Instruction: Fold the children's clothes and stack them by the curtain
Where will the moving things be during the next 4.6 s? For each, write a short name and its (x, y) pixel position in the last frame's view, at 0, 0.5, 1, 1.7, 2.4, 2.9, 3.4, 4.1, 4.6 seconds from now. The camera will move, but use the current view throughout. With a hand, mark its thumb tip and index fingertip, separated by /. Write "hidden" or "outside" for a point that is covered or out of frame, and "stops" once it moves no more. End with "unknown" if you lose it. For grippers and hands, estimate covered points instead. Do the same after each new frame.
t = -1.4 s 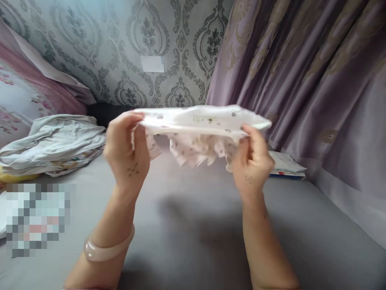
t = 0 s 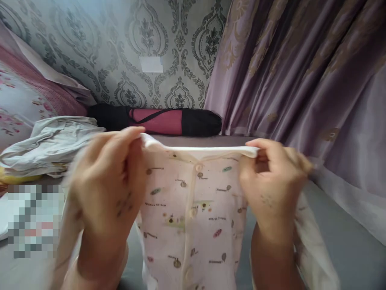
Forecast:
white patterned long-sleeved baby shirt: (191, 230) (185, 207) (186, 194) (186, 185) (185, 183) stops
right hand: (224, 152)/(222, 143) (211, 167)/(208, 168) (206, 161)/(206, 162) (203, 155)/(205, 157) (218, 154)/(215, 154) (236, 188)/(238, 182) (250, 175)/(242, 172) (247, 180)/(247, 178) (249, 164)/(248, 163)

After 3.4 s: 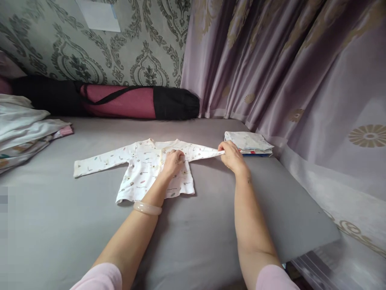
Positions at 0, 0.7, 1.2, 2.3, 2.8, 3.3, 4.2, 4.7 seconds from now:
left hand: (179, 158)/(184, 156) (180, 157)/(183, 156) (185, 147)/(188, 144) (190, 154)/(187, 148) (149, 154)/(153, 149) (139, 153)/(142, 149) (90, 153)/(90, 151) (83, 157)/(84, 158)
right hand: (224, 157)/(217, 155) (223, 161)/(223, 160) (225, 146)/(224, 146) (198, 156)/(197, 149) (196, 156)/(196, 151) (172, 148)/(176, 141) (142, 150)/(148, 141) unknown

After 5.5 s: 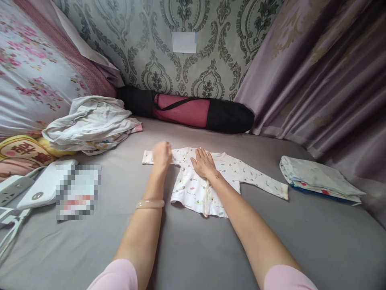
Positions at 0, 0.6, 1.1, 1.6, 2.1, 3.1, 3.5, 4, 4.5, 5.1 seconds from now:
left hand: (170, 148)/(169, 146) (175, 153)/(164, 149) (147, 154)/(144, 152) (173, 147)/(171, 147) (229, 197)/(228, 203) (231, 187)/(224, 194) (237, 191)/(230, 199) (249, 221)/(244, 223) (251, 225)/(250, 224) (195, 192)/(189, 185)
right hand: (192, 158)/(196, 150) (192, 158)/(196, 150) (192, 158)/(196, 150) (208, 154)/(206, 147) (245, 198)/(244, 200) (252, 200)/(245, 194) (244, 183)/(238, 177) (247, 178)/(240, 177) (255, 180)/(243, 175) (249, 208)/(250, 213)

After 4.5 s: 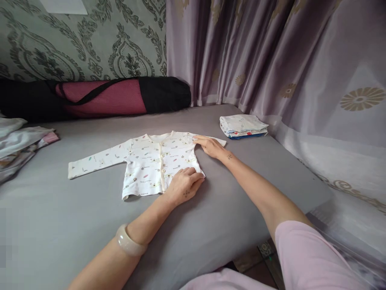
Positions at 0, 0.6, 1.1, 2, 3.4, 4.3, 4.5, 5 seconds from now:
left hand: (201, 179)/(202, 178) (142, 176)/(137, 174) (127, 189)/(128, 189) (119, 190)/(120, 183) (163, 192)/(162, 195) (159, 189)/(157, 194) (122, 181)/(122, 181) (123, 187)/(121, 180)
right hand: (201, 144)/(192, 144) (199, 168)/(202, 171) (193, 166)/(197, 162) (198, 168)/(195, 163) (168, 190)/(166, 189) (168, 185)/(167, 189) (163, 175)/(165, 182) (128, 161)/(134, 149)

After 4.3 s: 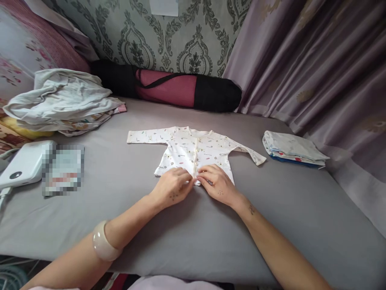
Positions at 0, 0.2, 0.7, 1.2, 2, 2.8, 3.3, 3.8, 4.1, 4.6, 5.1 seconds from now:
left hand: (193, 179)/(188, 183) (164, 160)/(163, 160) (162, 165)/(162, 159) (159, 170)/(164, 166) (176, 177)/(188, 173) (194, 163)/(203, 157) (218, 146)/(220, 143) (226, 143)/(224, 141) (227, 145)/(228, 141) (233, 148)/(229, 140) (237, 154)/(229, 140)
right hand: (200, 179)/(197, 183) (198, 169)/(197, 175) (170, 145)/(175, 137) (166, 145)/(174, 135) (199, 160)/(201, 150) (209, 162)/(210, 150) (208, 170)/(213, 157) (257, 151)/(253, 159) (259, 159)/(262, 163) (268, 147)/(271, 146) (267, 157)/(259, 153)

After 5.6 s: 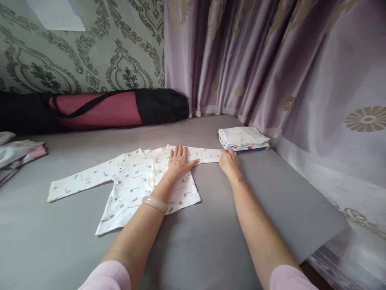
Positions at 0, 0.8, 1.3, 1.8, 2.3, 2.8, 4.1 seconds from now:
left hand: (198, 160)/(186, 148) (188, 154)/(183, 147) (195, 158)/(185, 147) (193, 156)/(184, 147) (181, 157)/(183, 148) (185, 156)/(184, 148) (178, 153)/(182, 149)
right hand: (225, 156)/(222, 152) (192, 161)/(194, 151) unknown

